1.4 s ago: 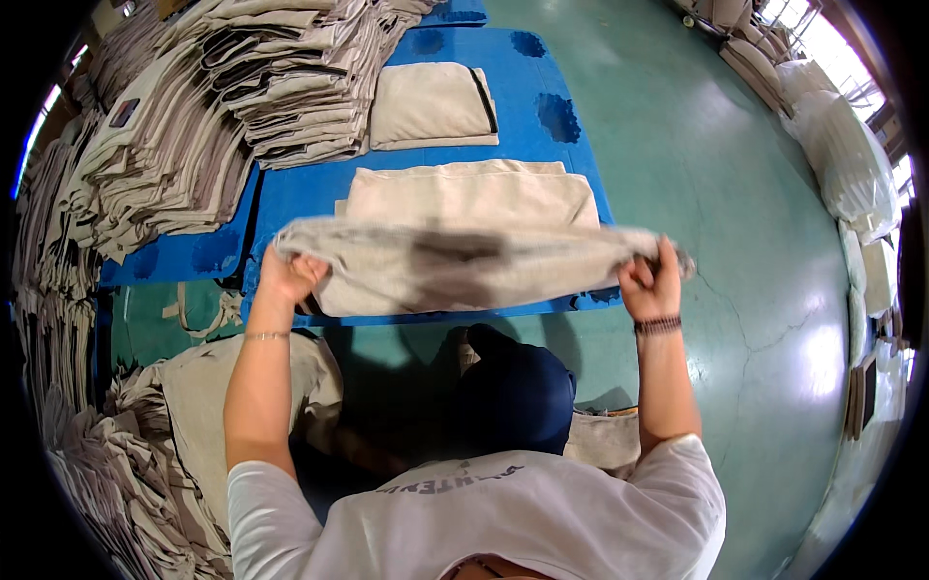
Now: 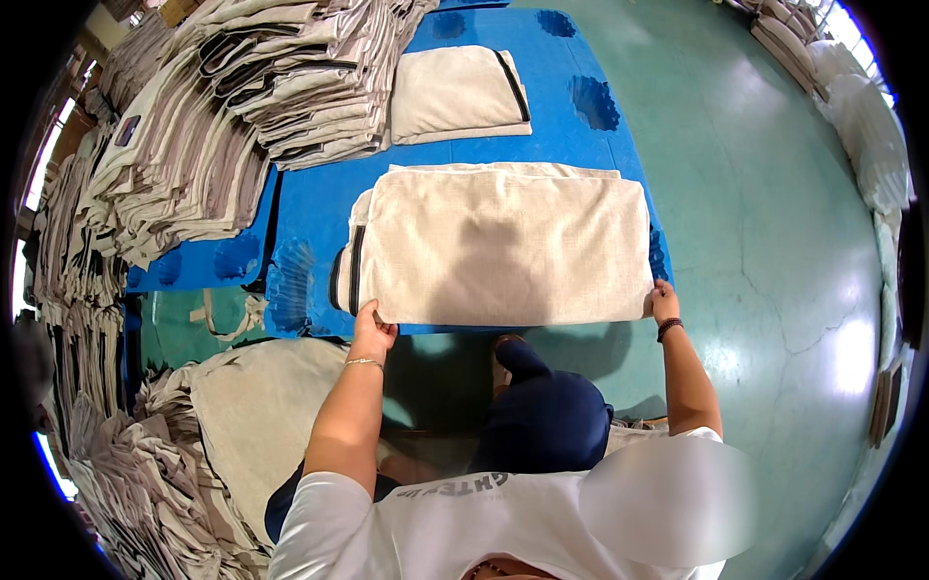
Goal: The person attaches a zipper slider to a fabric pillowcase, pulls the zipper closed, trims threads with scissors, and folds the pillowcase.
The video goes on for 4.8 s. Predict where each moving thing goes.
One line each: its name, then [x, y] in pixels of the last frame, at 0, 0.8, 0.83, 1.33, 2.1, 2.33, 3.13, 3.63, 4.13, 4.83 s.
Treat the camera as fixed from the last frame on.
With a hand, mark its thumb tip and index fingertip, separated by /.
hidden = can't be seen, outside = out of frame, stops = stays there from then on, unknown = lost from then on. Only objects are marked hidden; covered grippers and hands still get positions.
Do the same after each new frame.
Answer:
beige pillowcase with black zipper: [501, 246] [452, 246] [465, 247] [511, 256] [441, 260] stops
small thread scissors: hidden hidden hidden [615, 282] [529, 321] [511, 299] [516, 230] [518, 224] hidden hidden
left hand: [374, 298]/[380, 304] [344, 246]/[341, 227] [379, 257]/[371, 234] [536, 350]/[545, 328] [367, 289]/[337, 277] [369, 310]/[381, 313] [442, 330]/[434, 298] [392, 270]/[399, 264] [435, 359]/[428, 309] [386, 309]/[394, 300]
right hand: [653, 290]/[654, 282] [435, 271]/[424, 261] [458, 257]/[444, 248] [600, 278]/[595, 267] [520, 332]/[511, 328] [520, 299]/[508, 293] [515, 241]/[508, 232] [498, 247]/[484, 240] [478, 300]/[466, 285] [456, 338]/[439, 336]

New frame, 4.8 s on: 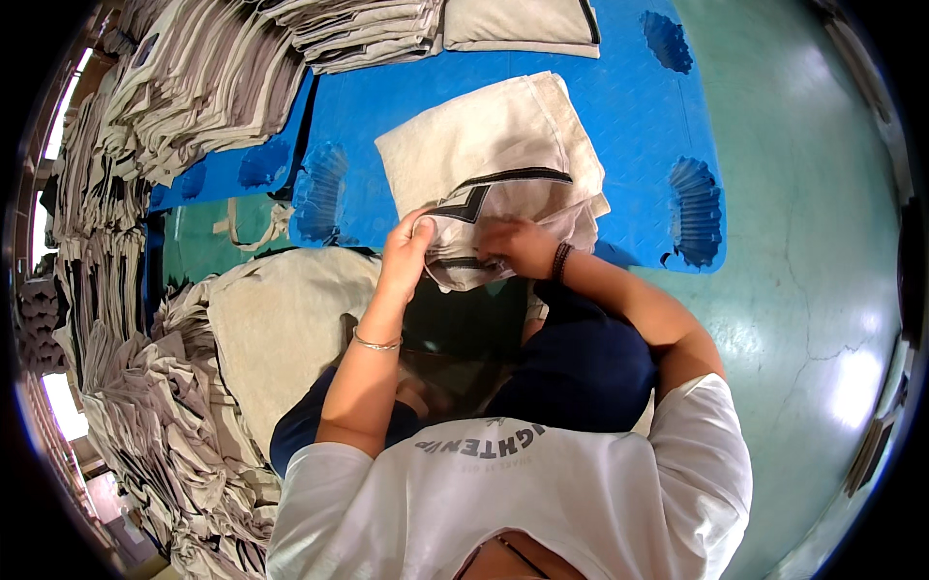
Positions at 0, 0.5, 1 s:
left hand: [429, 220]/[438, 212] [474, 291]/[480, 291] [462, 283]/[434, 258]
right hand: [500, 261]/[482, 257] [460, 252]/[455, 250] [479, 234]/[475, 227]

